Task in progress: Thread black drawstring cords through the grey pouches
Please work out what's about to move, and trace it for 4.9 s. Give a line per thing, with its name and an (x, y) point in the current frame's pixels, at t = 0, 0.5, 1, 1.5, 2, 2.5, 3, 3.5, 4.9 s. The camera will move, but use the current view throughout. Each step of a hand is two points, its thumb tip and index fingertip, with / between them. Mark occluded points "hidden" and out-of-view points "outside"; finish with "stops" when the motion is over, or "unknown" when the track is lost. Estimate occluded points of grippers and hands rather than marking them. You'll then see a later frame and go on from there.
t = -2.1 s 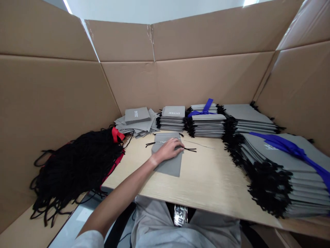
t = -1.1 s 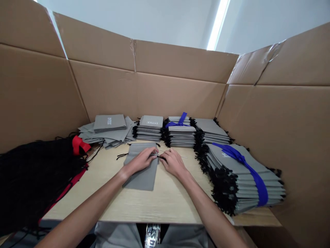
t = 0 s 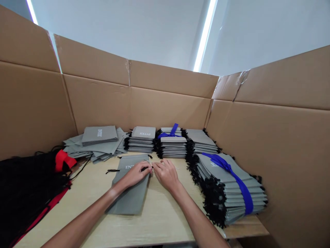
grey INTEX pouch with black drawstring: (130, 192) (134, 188) (133, 192) (136, 191) (143, 189) (146, 189) (145, 187) (144, 195) (140, 193)
left hand: (152, 167)/(151, 174) (149, 164)/(152, 169) (154, 166)/(153, 170) (150, 166)/(152, 167) (151, 164)/(153, 164) (151, 164)/(154, 163) (151, 162)/(153, 162) (153, 163)/(152, 162) (150, 165)/(153, 166)
right hand: (153, 168)/(150, 164) (152, 167)/(150, 174) (150, 170)/(155, 165) (150, 167)/(154, 169) (153, 166)/(152, 167) (155, 169)/(154, 166) (155, 164)/(154, 163) (155, 168)/(154, 167) (155, 169)/(152, 167)

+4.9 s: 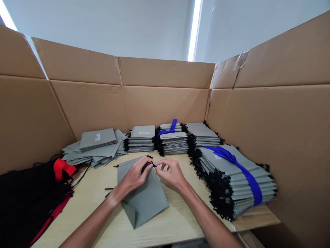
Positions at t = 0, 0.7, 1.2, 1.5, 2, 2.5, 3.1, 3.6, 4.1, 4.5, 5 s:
grey INTEX pouch with black drawstring: (143, 195) (147, 197) (144, 197) (146, 200) (147, 199) (147, 195) (146, 194) (141, 201) (143, 198) (142, 195) (138, 200)
left hand: (151, 165)/(154, 165) (154, 164)/(156, 164) (152, 168)/(155, 168) (154, 166)/(155, 167) (152, 165)/(156, 165) (147, 166)/(153, 164) (147, 164)/(152, 165) (153, 166)/(154, 169) (151, 164)/(153, 165) (152, 165)/(154, 164) (151, 167)/(152, 173)

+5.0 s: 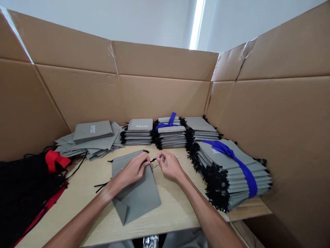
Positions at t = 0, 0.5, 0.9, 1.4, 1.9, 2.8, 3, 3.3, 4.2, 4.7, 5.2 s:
grey INTEX pouch with black drawstring: (135, 192) (133, 194) (132, 195) (131, 196) (132, 195) (130, 193) (109, 175) (110, 212) (124, 195) (126, 188) (123, 192)
left hand: (148, 160)/(148, 166) (152, 161)/(150, 167) (152, 160)/(151, 167) (152, 162)/(150, 167) (153, 164)/(151, 170) (148, 155)/(145, 162) (111, 133)/(111, 142) (95, 135)/(97, 146) (149, 167)/(152, 169) (149, 167)/(151, 170) (148, 165)/(149, 171)
right hand: (158, 160)/(156, 160) (159, 158)/(157, 159) (154, 155)/(157, 165) (153, 161)/(151, 160) (155, 167)/(154, 163) (159, 152)/(158, 160) (170, 145)/(165, 151) (171, 146)/(167, 150) (152, 170)/(151, 172) (153, 167)/(152, 169) (152, 167)/(149, 163)

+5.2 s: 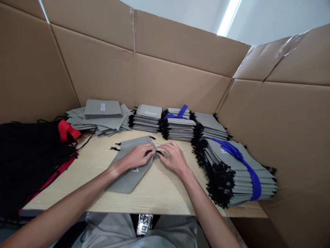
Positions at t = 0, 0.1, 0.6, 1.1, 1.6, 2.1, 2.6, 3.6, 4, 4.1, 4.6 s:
grey INTEX pouch with black drawstring: (129, 172) (128, 172) (130, 170) (126, 173) (136, 173) (137, 175) (139, 171) (148, 180) (148, 177) (145, 176) (147, 173)
left hand: (155, 151)/(154, 157) (155, 151)/(154, 158) (154, 149)/(153, 154) (156, 144)/(155, 150) (156, 148)/(159, 151) (160, 149)/(157, 155) (156, 146)/(157, 147) (156, 145)/(157, 145) (155, 146)/(158, 144) stops
right hand: (158, 154)/(155, 150) (157, 154)/(154, 151) (158, 150)/(153, 147) (156, 148)/(152, 152) (161, 146)/(161, 157) (155, 152)/(159, 150) (156, 148)/(156, 147) (157, 147)/(156, 147) (158, 146)/(158, 146) stops

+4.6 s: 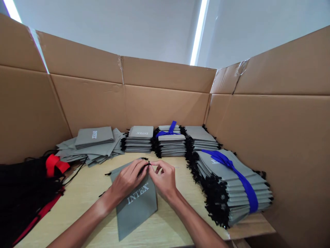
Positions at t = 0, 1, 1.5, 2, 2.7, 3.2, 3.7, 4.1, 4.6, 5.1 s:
grey INTEX pouch with black drawstring: (137, 200) (138, 210) (137, 211) (137, 210) (138, 208) (138, 202) (139, 200) (141, 203) (142, 202) (140, 208)
right hand: (151, 166)/(148, 166) (153, 172)/(150, 169) (150, 171)/(151, 173) (155, 164)/(153, 166) (152, 169)/(149, 166) (151, 170)/(149, 168) stops

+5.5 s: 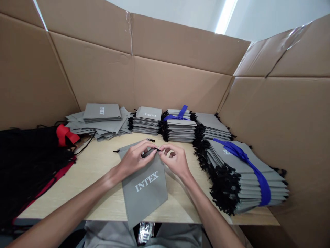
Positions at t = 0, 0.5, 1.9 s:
grey INTEX pouch with black drawstring: (145, 187) (144, 195) (147, 182)

